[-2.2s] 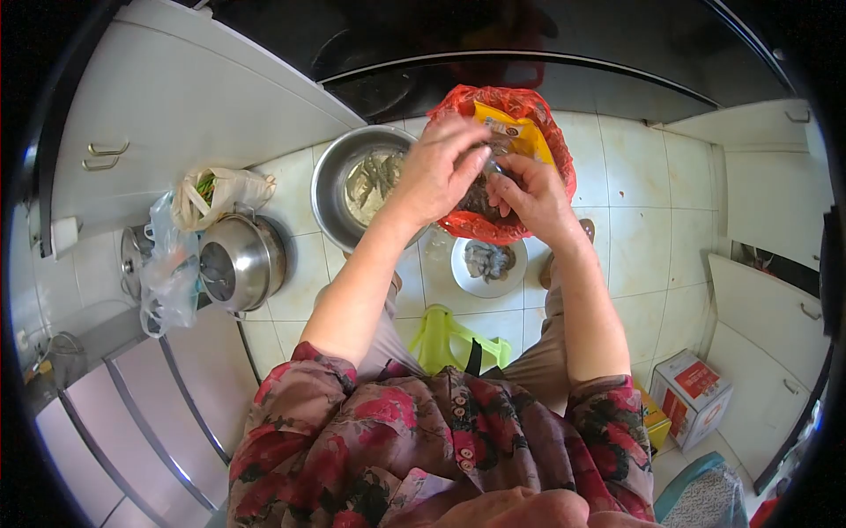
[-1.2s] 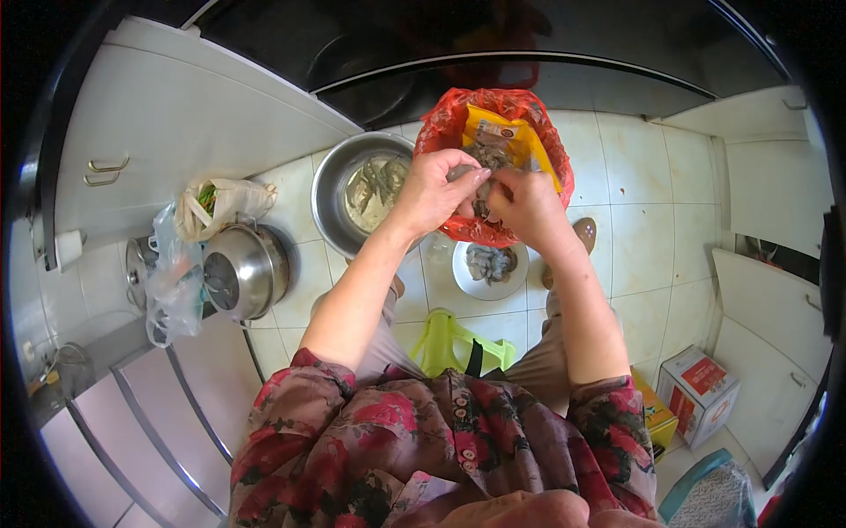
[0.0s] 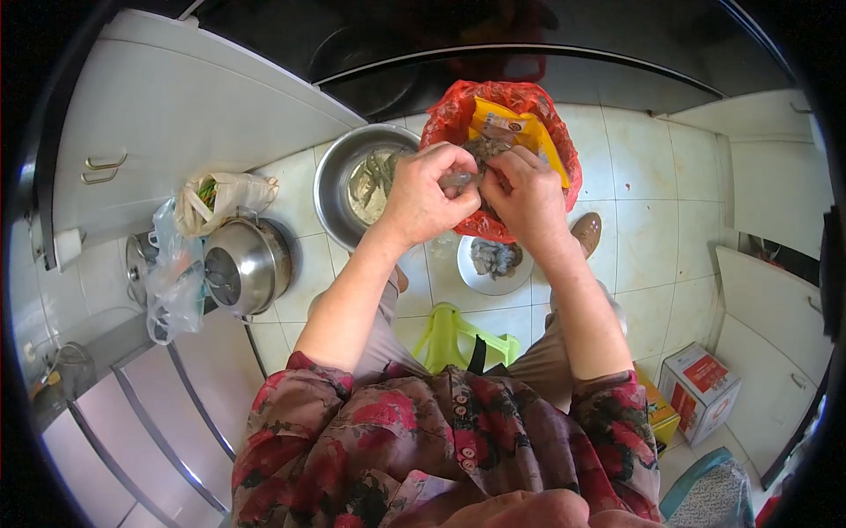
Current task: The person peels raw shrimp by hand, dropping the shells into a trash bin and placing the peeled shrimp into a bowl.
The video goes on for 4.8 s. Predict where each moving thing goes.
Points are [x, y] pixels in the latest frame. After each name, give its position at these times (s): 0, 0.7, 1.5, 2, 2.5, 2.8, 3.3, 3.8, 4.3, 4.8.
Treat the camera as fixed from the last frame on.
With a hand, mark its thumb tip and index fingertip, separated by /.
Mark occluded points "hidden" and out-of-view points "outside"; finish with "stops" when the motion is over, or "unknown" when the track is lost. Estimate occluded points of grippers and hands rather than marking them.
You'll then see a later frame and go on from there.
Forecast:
raw grey shrimp: [459, 180] [467, 184] [452, 181] [450, 174] [469, 181] [469, 178] [473, 177] [477, 179] [488, 169] [490, 174]
left hand: [471, 191]/[472, 172] [475, 188]/[477, 172] [459, 185]/[460, 172] [457, 184]/[454, 168] [471, 190]/[474, 170] [473, 187]/[478, 168] [479, 181]/[489, 162] [474, 171]/[483, 165] [475, 164]/[487, 161] [480, 172]/[476, 178]
right hand: [492, 175]/[495, 170] [500, 172]/[505, 167] [517, 161]/[521, 158] [521, 161]/[518, 139] [500, 179]/[490, 167] [501, 180]/[495, 163] [492, 175]/[487, 167] [493, 177]/[493, 177] [508, 160]/[501, 162] [486, 183]/[493, 196]

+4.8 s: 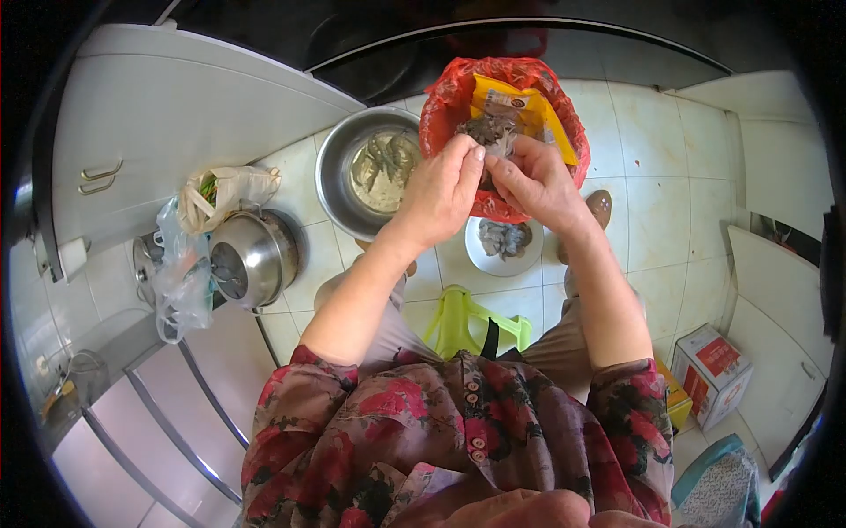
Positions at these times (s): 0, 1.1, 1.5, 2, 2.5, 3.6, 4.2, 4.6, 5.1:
raw grey shrimp: [492, 153] [492, 186] [497, 167] [459, 159] [455, 143] [476, 154] [482, 181] [484, 181] [490, 185]
left hand: [481, 151]/[477, 158] [484, 170]/[479, 196] [499, 156]/[499, 163] [456, 139]/[473, 149] [443, 131]/[455, 110] [469, 134]/[472, 166] [481, 151]/[479, 177] [488, 152]/[485, 181] [490, 153]/[495, 164]
right hand: [488, 162]/[497, 175] [512, 189]/[512, 209] [501, 175]/[497, 187] [508, 150]/[514, 150] [483, 166]/[485, 152] [492, 158]/[483, 161] [489, 174]/[491, 174] [492, 187]/[499, 189] [497, 174]/[493, 187]

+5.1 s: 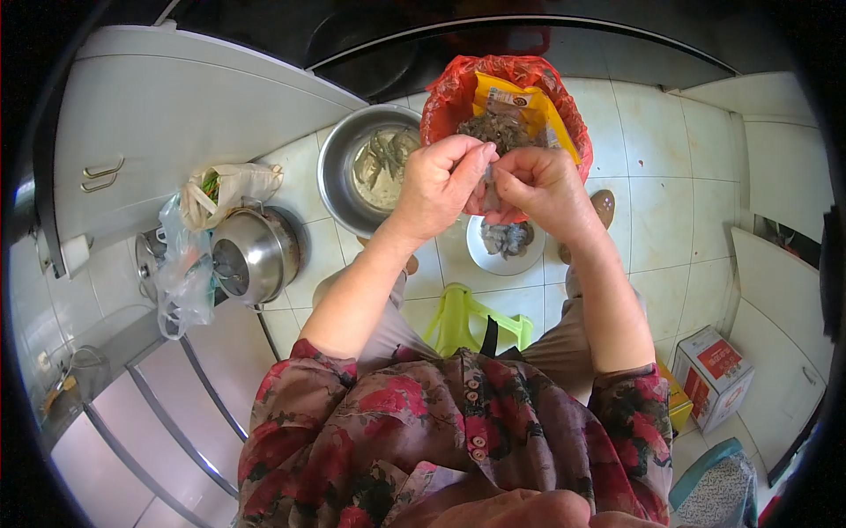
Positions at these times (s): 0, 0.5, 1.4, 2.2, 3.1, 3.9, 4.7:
raw grey shrimp: [489, 185] [494, 191] [472, 160] [476, 170] [486, 168] [466, 171] [496, 163]
left hand: [489, 152]/[494, 163] [487, 162]/[497, 171] [482, 161]/[484, 147] [484, 174]/[490, 163] [478, 172]/[496, 163] [480, 178]/[480, 167] [499, 174]/[501, 156]
right hand: [496, 174]/[492, 186] [498, 181]/[502, 195] [489, 171]/[497, 172] [499, 182]/[502, 186] [503, 174]/[500, 192] [490, 180]/[492, 177] [520, 180]/[519, 176]

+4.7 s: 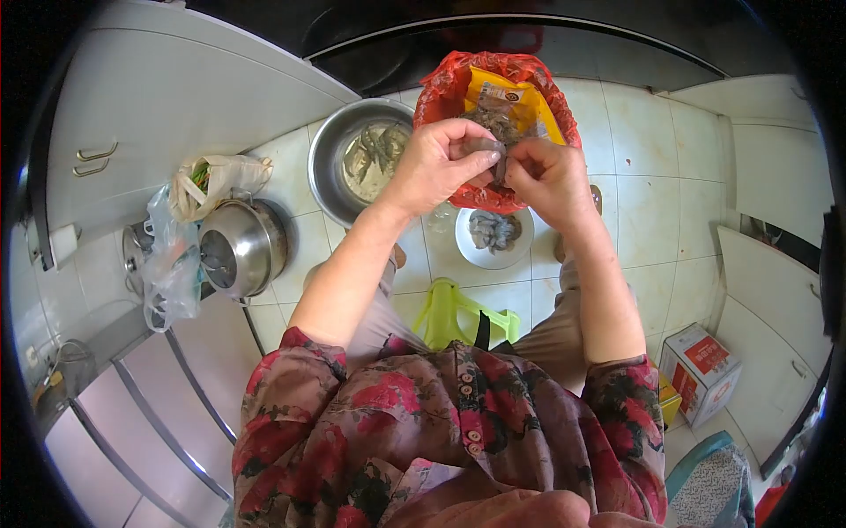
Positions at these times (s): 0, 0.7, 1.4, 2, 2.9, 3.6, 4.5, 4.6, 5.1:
raw grey shrimp: [490, 149] [482, 153] [483, 175] [483, 193] [475, 174] [466, 139] [461, 158] [460, 163] [460, 183]
left hand: [493, 159]/[496, 143] [491, 165]/[493, 153] [487, 184]/[495, 169] [491, 200]/[493, 187] [483, 170]/[490, 161] [469, 139]/[471, 134] [474, 157]/[481, 160] [475, 163]/[481, 167] [477, 174]/[480, 179]
right hand: [513, 166]/[512, 163] [510, 166]/[505, 172] [510, 169]/[505, 174] [510, 185]/[504, 183] [510, 157]/[508, 158] [519, 143]/[520, 117] [479, 176]/[495, 167] [476, 176]/[493, 168] [490, 179]/[488, 192]

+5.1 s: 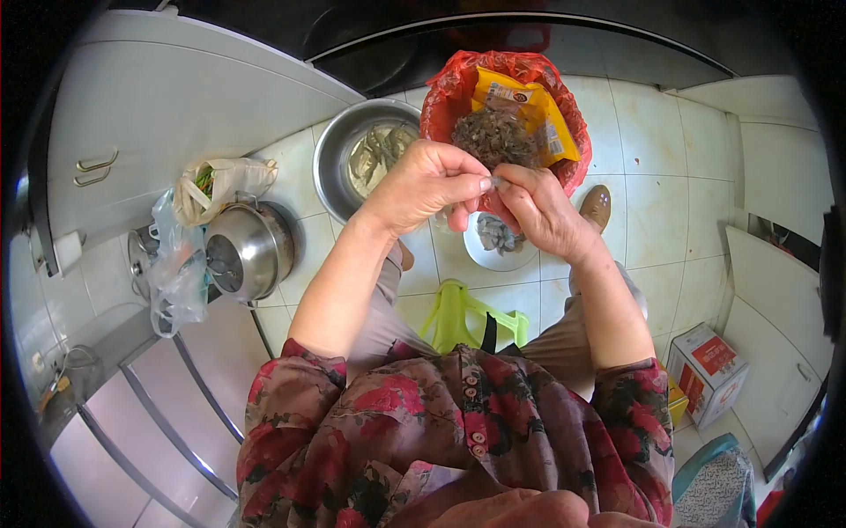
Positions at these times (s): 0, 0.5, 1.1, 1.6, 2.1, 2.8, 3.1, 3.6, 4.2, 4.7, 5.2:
raw grey shrimp: [469, 193] [467, 193] [461, 175] [477, 176] [482, 152] [484, 154] [486, 156] [493, 177] hidden hidden hidden
left hand: [487, 184]/[491, 188] [482, 175]/[490, 183] [470, 137]/[500, 144] [474, 144]/[494, 128] [468, 151]/[484, 129] [474, 164]/[480, 145] [476, 166]/[480, 147] [481, 170]/[493, 164] [482, 203]/[487, 180] [350, 170]/[353, 169] [371, 170]/[367, 165]
right hand: [501, 188]/[499, 202] [515, 184]/[513, 209] [524, 157]/[518, 138] [508, 166]/[500, 164] [517, 148]/[509, 146] [506, 161]/[497, 150] [511, 163]/[501, 148] [538, 140]/[524, 147] [538, 152]/[528, 153] [496, 173]/[495, 168] [486, 163]/[484, 160]

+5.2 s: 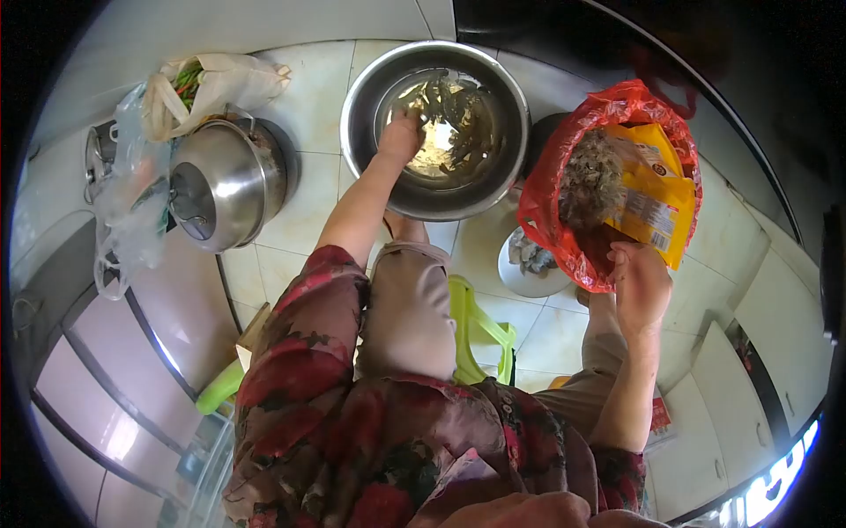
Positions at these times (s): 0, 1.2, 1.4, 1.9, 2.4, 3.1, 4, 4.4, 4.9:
raw grey shrimp: hidden [674, 278] [694, 290] [687, 292] [659, 275] [664, 315] [657, 306] [659, 311] [657, 324]
left hand: [420, 128]/[416, 118] [684, 309]/[687, 284] [698, 325]/[697, 299] [687, 313]/[691, 296] [669, 291]/[665, 285] [661, 329]/[681, 320] [660, 314]/[668, 301] [654, 319]/[671, 309] [654, 326]/[676, 326]
right hand: [620, 255]/[617, 248] [669, 327]/[662, 306] [694, 323]/[684, 313] [698, 316]/[686, 303] [660, 305]/[663, 300] [690, 313]/[675, 311] [698, 296]/[708, 284] [697, 311]/[711, 293] [674, 331]/[687, 319]

